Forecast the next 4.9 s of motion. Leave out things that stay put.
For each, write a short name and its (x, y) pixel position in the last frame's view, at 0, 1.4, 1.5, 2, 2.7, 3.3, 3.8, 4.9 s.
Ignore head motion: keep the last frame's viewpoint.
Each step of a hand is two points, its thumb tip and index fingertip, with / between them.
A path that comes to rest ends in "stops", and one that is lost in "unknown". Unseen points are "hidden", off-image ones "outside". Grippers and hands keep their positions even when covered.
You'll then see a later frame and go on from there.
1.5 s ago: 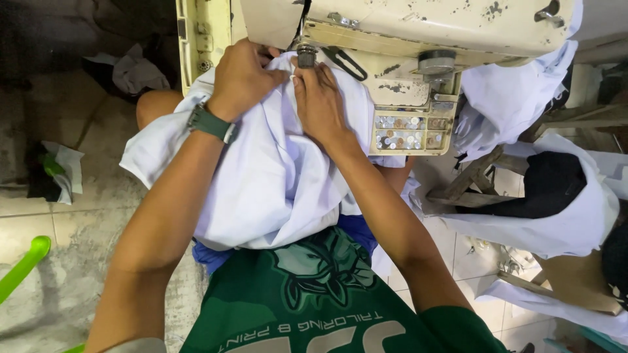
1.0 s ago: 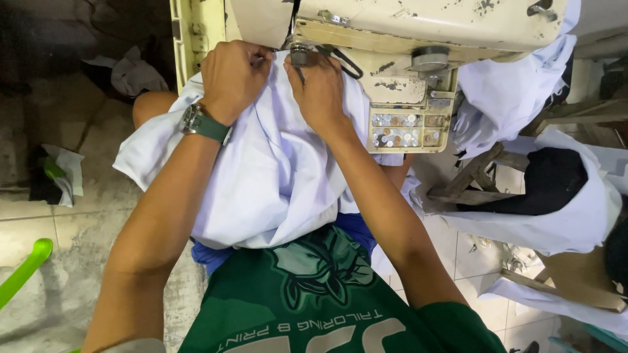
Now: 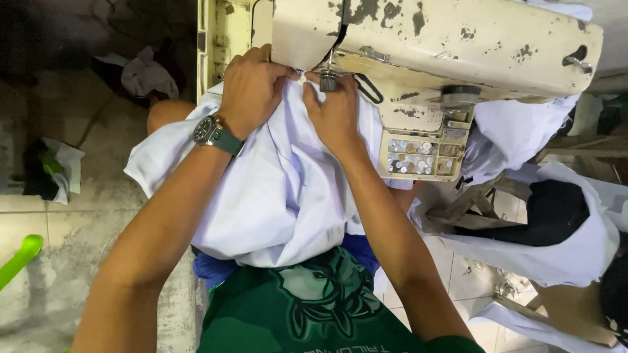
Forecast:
white button-up shirt: (273, 181) (275, 179) (274, 177) (272, 175) (276, 172) (278, 173) (276, 175) (283, 174)
left hand: (283, 74)/(297, 75) (283, 69)/(277, 69) (279, 69)/(273, 70) (272, 67)/(272, 65) (280, 68)/(274, 72) (283, 65)/(280, 68) (288, 71)/(275, 79) (313, 123)/(304, 81)
right hand: (307, 84)/(308, 73) (309, 86)/(311, 72) (309, 85)/(311, 70) (308, 80)/(311, 71) (323, 67)/(322, 77) (323, 74)/(320, 82) (359, 89)/(349, 95) (617, 71)/(612, 73)

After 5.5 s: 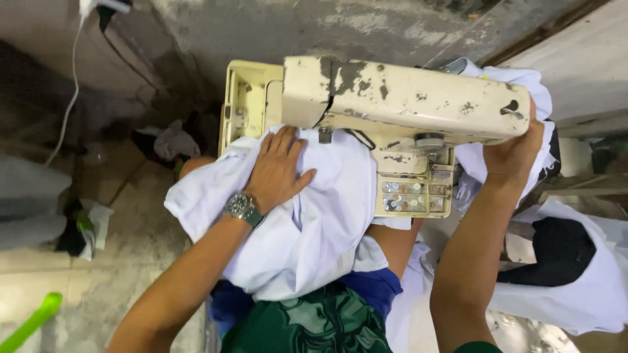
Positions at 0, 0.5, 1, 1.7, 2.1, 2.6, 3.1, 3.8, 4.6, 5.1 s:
right hand: (530, 118)/(521, 110) (530, 115)/(525, 96) (523, 115)/(517, 85) (524, 104)/(515, 87) (541, 100)/(519, 79) (535, 115)/(526, 112) (520, 111)/(511, 88) (525, 174)/(512, 192) (329, 96)/(326, 87) (330, 114)/(328, 105)

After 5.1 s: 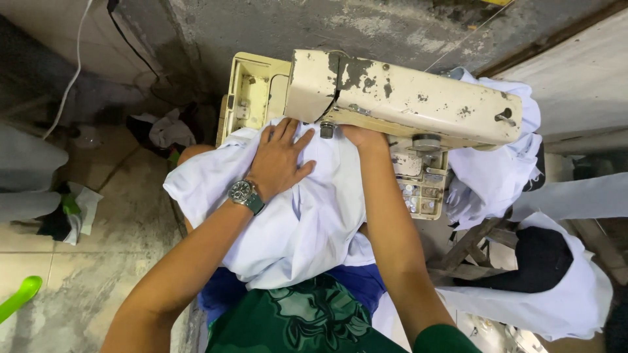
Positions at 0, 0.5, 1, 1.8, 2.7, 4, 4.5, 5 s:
right hand: (333, 108)/(331, 100) (560, 121)/(553, 108) (534, 112)/(533, 111) (541, 129)/(539, 130) (520, 109)/(523, 101) (511, 115)/(509, 96) (328, 179)/(342, 136) (332, 155)/(334, 146)

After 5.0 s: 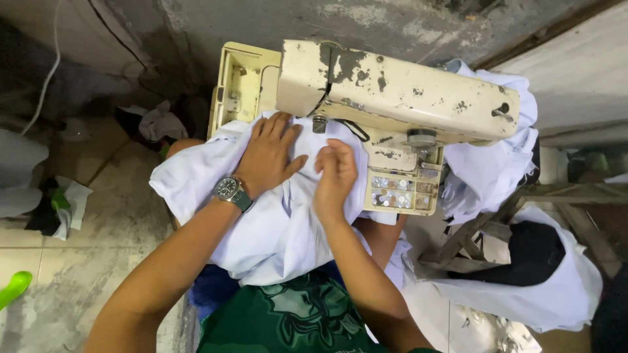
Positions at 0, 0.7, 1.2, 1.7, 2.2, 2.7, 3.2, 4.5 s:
white button-up shirt: (270, 203) (270, 202) (272, 201) (265, 216) (263, 216) (263, 219) stops
black thread snips: (354, 128) hidden hidden (345, 130) (311, 142) (316, 140) (326, 149) hidden
left hand: (306, 159)/(299, 130) (305, 157)/(302, 132) (306, 155)/(301, 130) (301, 194)/(298, 165) (301, 193)/(298, 165) (301, 192)/(295, 168) (290, 153)/(288, 122) (290, 159)/(292, 161)
right hand: (326, 152)/(328, 142) (349, 120)/(352, 110) (337, 119)/(343, 107) (346, 135)/(347, 120) (295, 144)/(307, 141) (303, 145)/(313, 145) (314, 148)/(325, 147) (301, 156)/(317, 163)

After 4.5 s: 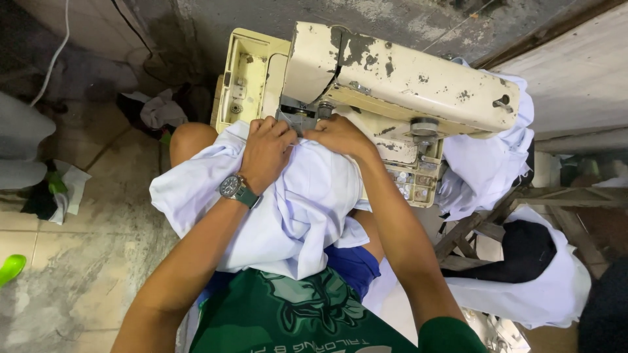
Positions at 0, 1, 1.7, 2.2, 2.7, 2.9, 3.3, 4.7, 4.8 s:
white button-up shirt: (267, 201) (269, 203) (272, 208) (269, 208) (279, 213) (283, 212) (278, 209) (272, 205) (273, 205)
black thread snips: hidden hidden (350, 165) (369, 145) stops
left hand: (291, 143)/(293, 145) (292, 142)/(292, 145) (302, 154)/(306, 147) (289, 221)/(292, 208) (313, 186)/(316, 175) (302, 162)/(302, 161) (317, 181)/(308, 168) (312, 174)/(316, 172) (312, 174)/(314, 172)
right hand: (303, 138)/(318, 147) (315, 134)/(319, 140) (334, 175)/(332, 155) (359, 158)/(374, 137) (321, 181)/(332, 174) (334, 184)/(340, 184) (315, 187)/(322, 182) (321, 181)/(330, 176) (316, 181)/(320, 176)

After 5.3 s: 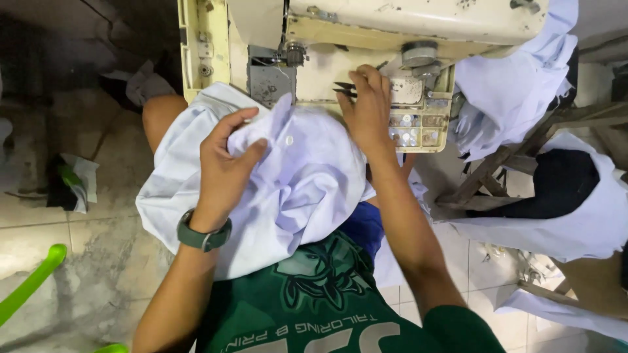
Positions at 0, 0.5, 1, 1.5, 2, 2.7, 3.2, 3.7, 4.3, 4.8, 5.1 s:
white button-up shirt: (253, 181) (248, 176) (259, 167) (259, 169) (263, 168) (264, 168) (261, 168) (260, 167) (260, 167) (262, 174) (251, 173)
black thread snips: (349, 90) (376, 126) (317, 204) (314, 209) (314, 211) (309, 211) (310, 205) (304, 200) (300, 195) (322, 158) (311, 169)
left hand: (264, 139)/(253, 109) (268, 177)/(264, 175) (298, 184)/(300, 188) (300, 188)/(303, 189) (306, 187)/(311, 190) (308, 186)/(308, 182) (298, 184)/(297, 181) (288, 177)/(292, 175) (291, 175)/(296, 176) (273, 155)/(271, 149) (285, 174)/(265, 145)
right hand: (340, 96)/(350, 76) (393, 107)/(377, 113) (314, 193)/(306, 200) (310, 196)/(301, 202) (310, 195)/(304, 202) (303, 189)/(298, 197) (294, 189)/(288, 200) (296, 182)/(288, 190) (294, 177)/(286, 187) (303, 158)/(304, 148) (290, 169)/(295, 170)

